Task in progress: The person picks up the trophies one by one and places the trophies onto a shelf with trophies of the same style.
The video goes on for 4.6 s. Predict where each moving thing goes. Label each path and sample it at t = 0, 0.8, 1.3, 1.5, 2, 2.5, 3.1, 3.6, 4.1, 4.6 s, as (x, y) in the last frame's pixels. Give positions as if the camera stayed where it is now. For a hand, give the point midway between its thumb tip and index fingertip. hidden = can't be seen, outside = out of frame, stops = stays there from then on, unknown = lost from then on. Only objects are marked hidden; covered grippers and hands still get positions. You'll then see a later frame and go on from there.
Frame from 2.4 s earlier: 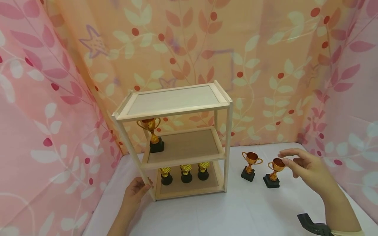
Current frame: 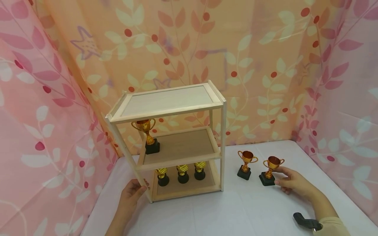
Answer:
gold two-handled cup trophy with black square base: (270, 171) (271, 171) (272, 171) (272, 169) (276, 163) (277, 157) (277, 150) (277, 147) (273, 146) (267, 149)
right hand: (274, 176) (272, 178) (273, 178) (274, 177) (278, 171) (278, 165) (279, 160) (278, 158) (274, 159) (269, 162)

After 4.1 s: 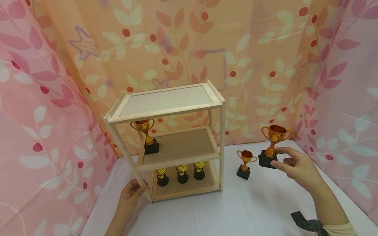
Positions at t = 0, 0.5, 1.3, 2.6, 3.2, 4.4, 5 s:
gold two-handled cup trophy with black square base: (272, 146) (267, 148) (257, 152) (197, 149) (186, 140) (177, 129) (175, 129)
right hand: (274, 158) (268, 161) (258, 167) (200, 162) (189, 150) (180, 137) (177, 137)

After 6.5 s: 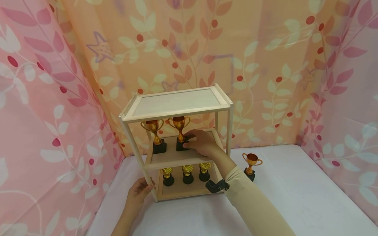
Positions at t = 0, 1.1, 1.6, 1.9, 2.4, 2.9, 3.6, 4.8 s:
right hand: (183, 141) (187, 140) (191, 141) (193, 145) (198, 156) (210, 163) (231, 162) (253, 152)

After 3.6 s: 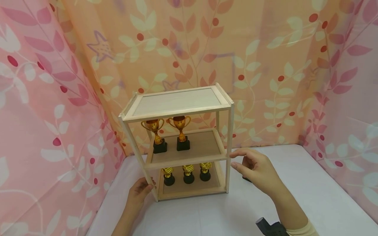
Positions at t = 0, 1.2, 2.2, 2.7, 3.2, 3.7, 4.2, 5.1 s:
right hand: (232, 162) (255, 152) (264, 150) (264, 154) (266, 159) (262, 165) (258, 172) (254, 175)

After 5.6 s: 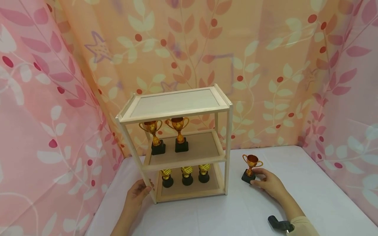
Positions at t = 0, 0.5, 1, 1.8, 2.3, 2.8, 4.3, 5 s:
gold two-handled cup trophy with black square base: (250, 169) (250, 169) (250, 169) (251, 166) (252, 163) (256, 157) (260, 145) (259, 146)
right hand: (252, 177) (252, 177) (252, 176) (253, 174) (254, 171) (258, 166) (263, 157) (261, 159)

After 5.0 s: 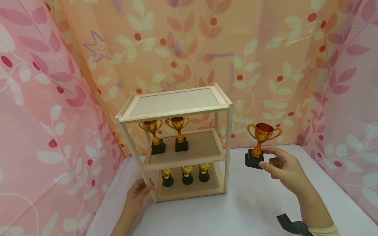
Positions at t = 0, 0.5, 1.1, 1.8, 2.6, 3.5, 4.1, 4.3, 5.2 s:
gold two-handled cup trophy with black square base: (259, 146) (254, 149) (239, 154) (222, 150) (206, 144) (203, 138) stops
right hand: (261, 158) (258, 163) (243, 168) (224, 162) (207, 155) (206, 148) stops

